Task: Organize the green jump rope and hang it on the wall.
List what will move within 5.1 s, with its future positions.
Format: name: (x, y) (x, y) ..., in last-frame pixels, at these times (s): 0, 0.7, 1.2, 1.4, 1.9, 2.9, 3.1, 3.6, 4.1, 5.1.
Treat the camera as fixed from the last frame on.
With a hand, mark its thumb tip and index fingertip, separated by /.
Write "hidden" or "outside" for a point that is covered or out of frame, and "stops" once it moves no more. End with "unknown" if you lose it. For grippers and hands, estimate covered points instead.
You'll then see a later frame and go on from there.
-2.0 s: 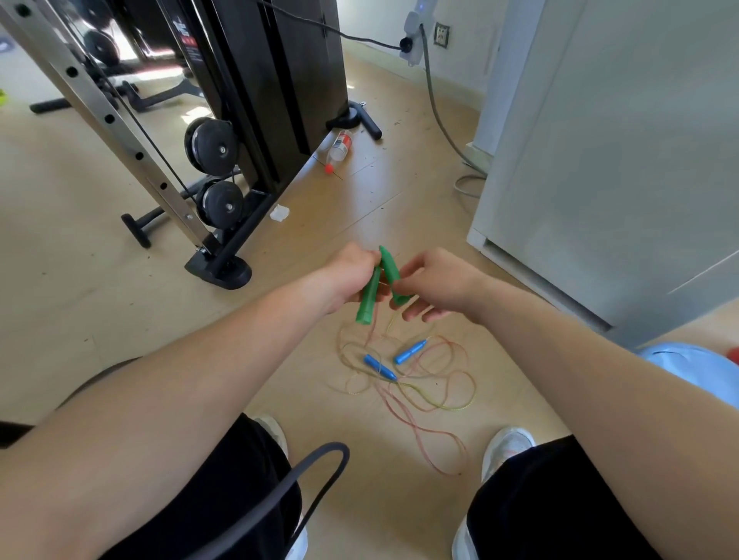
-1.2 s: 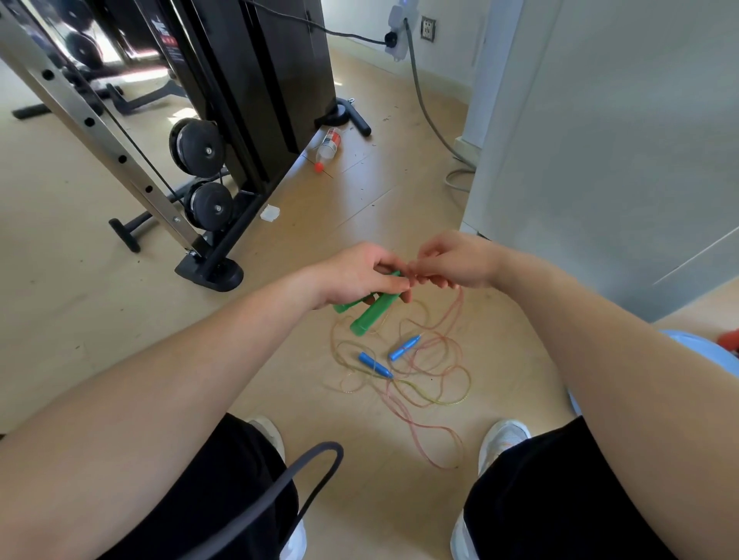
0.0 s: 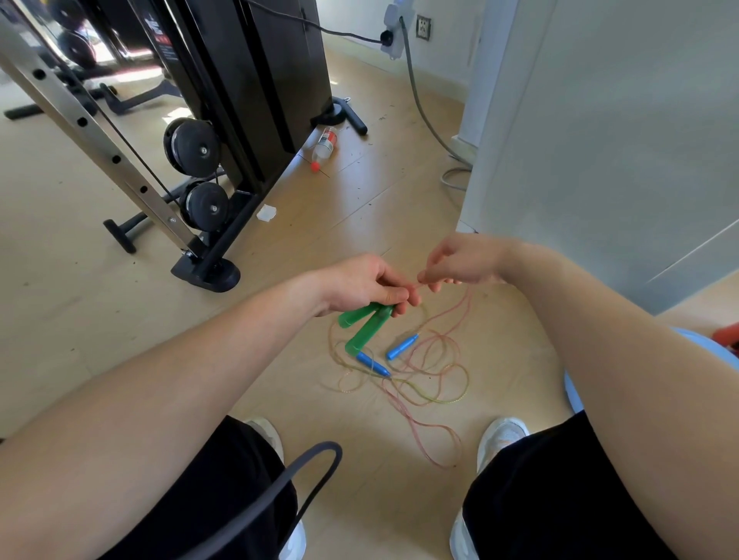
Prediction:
jump rope with green handles and pink cord: (367, 322) (370, 320) (385, 294) (383, 277) (385, 273) (409, 260) (406, 260) (421, 284) (409, 302) (402, 296)
left hand: (404, 295)/(414, 302) (404, 284)/(414, 295) (391, 248)/(406, 244) (380, 236)/(396, 229) (377, 239)/(390, 228) (401, 252)/(410, 226) (400, 248)/(409, 228) (400, 256)/(411, 232) (395, 278)/(418, 257) (388, 249)/(401, 252)
right hand: (416, 275)/(434, 291) (409, 257)/(439, 258) (418, 243)/(430, 270) (407, 265)/(403, 284) (395, 284)/(370, 287) (390, 278)/(400, 249) (382, 278)/(390, 262) (417, 250)/(415, 276) (421, 272)/(409, 268) (415, 254)/(412, 263)

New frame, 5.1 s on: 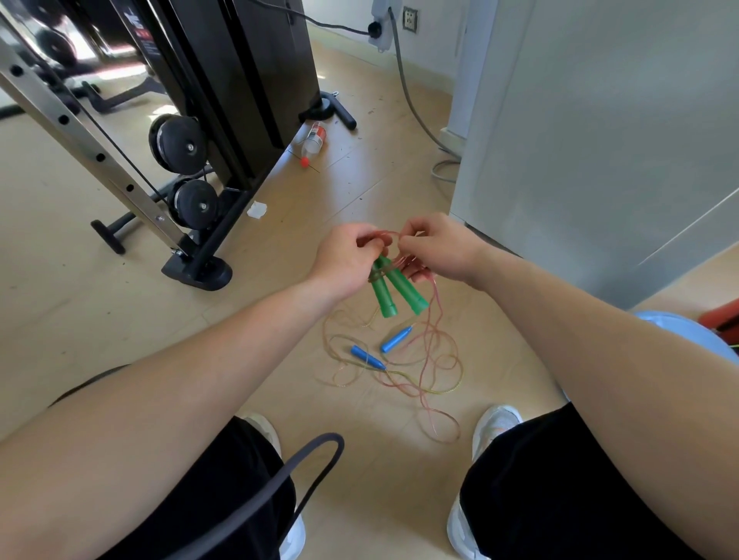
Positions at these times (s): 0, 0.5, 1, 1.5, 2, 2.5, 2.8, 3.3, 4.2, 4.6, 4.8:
jump rope with green handles and pink cord: (393, 286) (399, 287) (403, 285) (404, 286) (390, 280) (400, 276) (399, 279) (395, 282) (381, 285) (383, 285) (379, 280)
left hand: (378, 241)/(391, 243) (370, 243)/(388, 238) (374, 245)/(389, 239) (371, 258)/(389, 245) (369, 247)/(385, 243) (390, 237)/(395, 241) (385, 241)/(384, 240) (401, 248)/(390, 245) (407, 284)/(400, 261) (407, 280)/(402, 260) (398, 275)/(393, 255)
right hand: (405, 244)/(402, 254) (395, 249)/(405, 260) (388, 250)/(400, 252) (400, 256)/(403, 247) (391, 253)/(388, 256) (404, 245)/(402, 246) (401, 244)/(401, 247) (404, 243)/(404, 246) (409, 264)/(414, 273) (412, 253)/(409, 260) (408, 253)/(403, 255)

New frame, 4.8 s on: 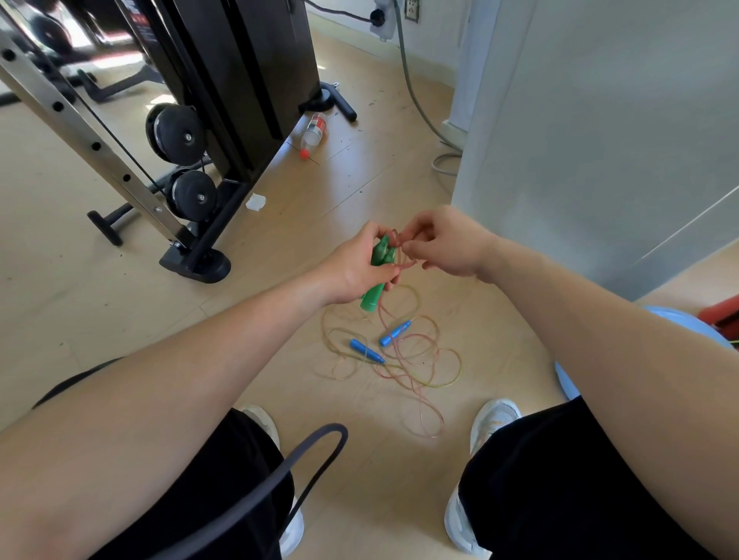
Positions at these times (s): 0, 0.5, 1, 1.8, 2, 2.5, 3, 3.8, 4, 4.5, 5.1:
jump rope with green handles and pink cord: (379, 272) (379, 270) (370, 268) (375, 258) (363, 261) (382, 257) (371, 247) (382, 249) (364, 250) (382, 250) (359, 247)
left hand: (399, 267)/(393, 247) (389, 278)/(393, 253) (381, 271)/(385, 250) (386, 267)/(387, 249) (369, 268)/(373, 249) (389, 266)/(395, 246) (377, 255)/(379, 235) (390, 260)/(392, 237) (367, 256)/(371, 237) (388, 255)/(391, 235) (363, 253)/(367, 237)
right hand: (408, 246)/(404, 248) (394, 252)/(406, 246) (435, 255)/(416, 239) (412, 261)/(396, 264) (446, 235)/(428, 238) (398, 273)/(412, 287) (447, 263)/(440, 255) (395, 269)/(410, 271) (428, 223)/(431, 230) (408, 262)/(417, 222) (441, 220)/(426, 220)

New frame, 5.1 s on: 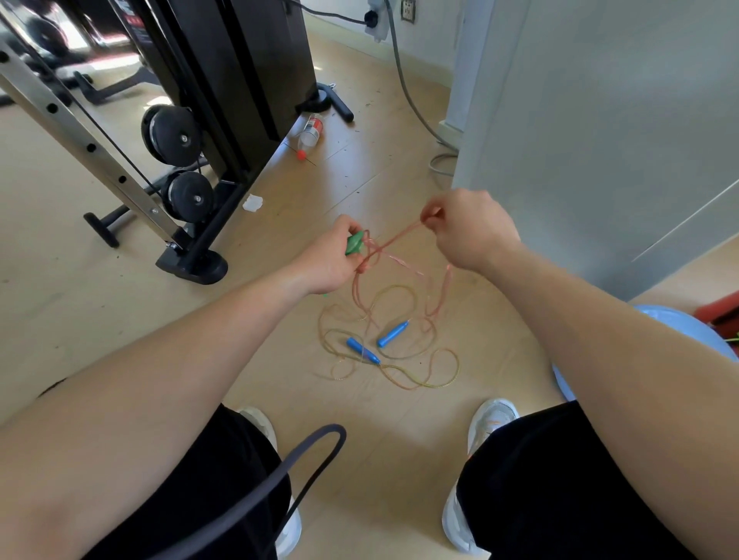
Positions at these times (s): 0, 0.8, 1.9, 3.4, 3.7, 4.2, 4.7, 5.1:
jump rope with green handles and pink cord: (354, 247) (372, 244) (374, 245) (373, 223) (367, 194) (372, 196) (373, 233) (358, 234)
left hand: (358, 253)/(362, 237) (378, 252)/(383, 233) (385, 249)/(389, 230) (378, 195)/(370, 180) (348, 161)/(365, 170) (356, 174)/(360, 175) (368, 198)/(363, 195) (353, 207)/(347, 206)
right hand: (436, 220)/(421, 220) (392, 256)/(394, 266) (390, 268)/(398, 263) (364, 242)/(370, 240) (358, 202)/(363, 205) (368, 204)/(362, 202) (367, 232)/(356, 233) (366, 213)/(373, 204)

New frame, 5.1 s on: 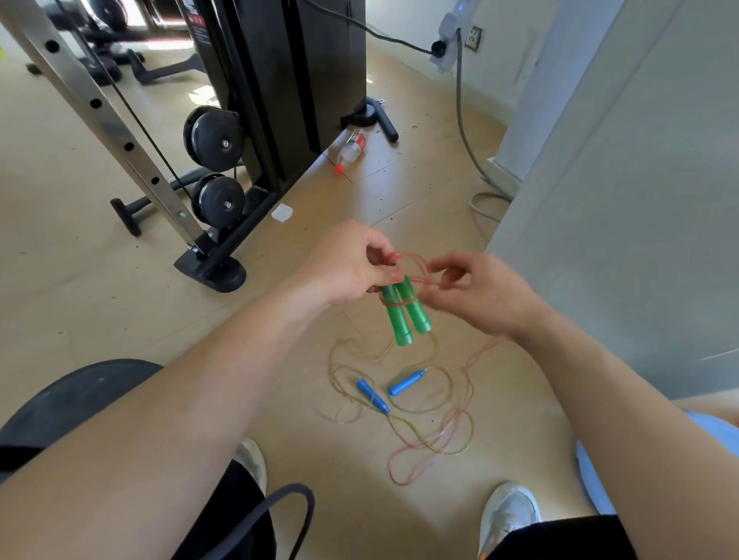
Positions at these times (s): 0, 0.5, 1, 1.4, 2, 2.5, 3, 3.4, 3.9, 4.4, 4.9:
jump rope with green handles and pink cord: (403, 306) (420, 325) (422, 342) (420, 344) (420, 346) (449, 304) (419, 294) (453, 337) (418, 293) (446, 334) (427, 284)
left hand: (402, 274)/(395, 271) (406, 283)/(401, 282) (411, 305)/(406, 305) (409, 305)/(400, 306) (393, 313)/(392, 310) (407, 283)/(408, 282) (399, 278)/(395, 280) (421, 303)/(421, 299) (392, 267)/(387, 271) (416, 299)/(414, 296) (389, 266)/(389, 268)
right hand: (418, 287)/(425, 274) (409, 287)/(429, 323) (463, 269)/(457, 285) (461, 264)/(465, 282) (455, 274)/(457, 293) (478, 301)/(480, 320) (415, 317)/(409, 346) (455, 297)/(465, 313) (395, 339)/(395, 368) (454, 293)/(464, 315) (412, 341)/(405, 364)

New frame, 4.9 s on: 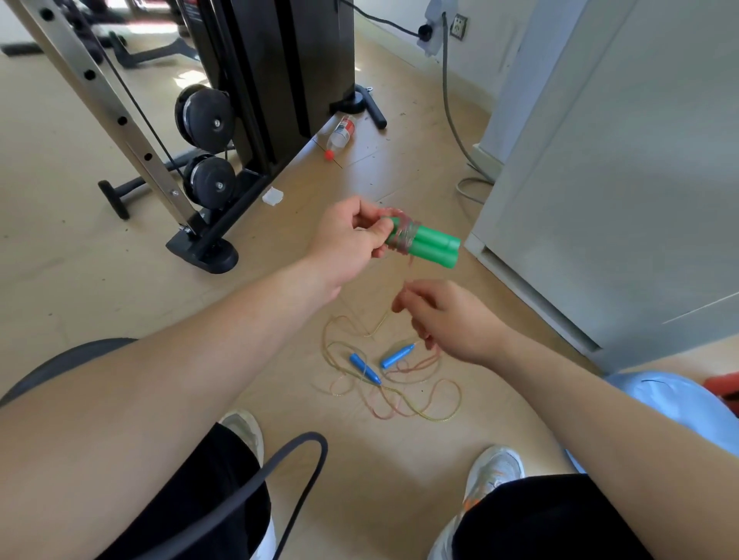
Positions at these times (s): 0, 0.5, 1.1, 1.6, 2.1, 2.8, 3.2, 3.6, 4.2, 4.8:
jump rope with green handles and pink cord: (418, 240) (434, 281) (406, 247) (429, 251) (409, 256) (436, 263) (411, 255) (432, 282) (416, 292) (415, 299)
left hand: (382, 225)/(382, 225) (403, 251)/(400, 249) (379, 225)/(375, 226) (391, 234)/(393, 234) (384, 235)/(380, 237) (399, 243)/(398, 244) (381, 229)/(379, 233) (405, 255)/(400, 254) (444, 297)/(424, 279) (420, 312)/(421, 293)
right hand: (404, 293)/(398, 315) (444, 250)/(452, 264) (409, 275)/(405, 300) (454, 252)/(451, 278) (386, 288)/(403, 317) (448, 279)/(441, 299) (414, 285)/(416, 299) (441, 273)/(457, 276) (426, 283)/(435, 306) (437, 281)/(450, 301)

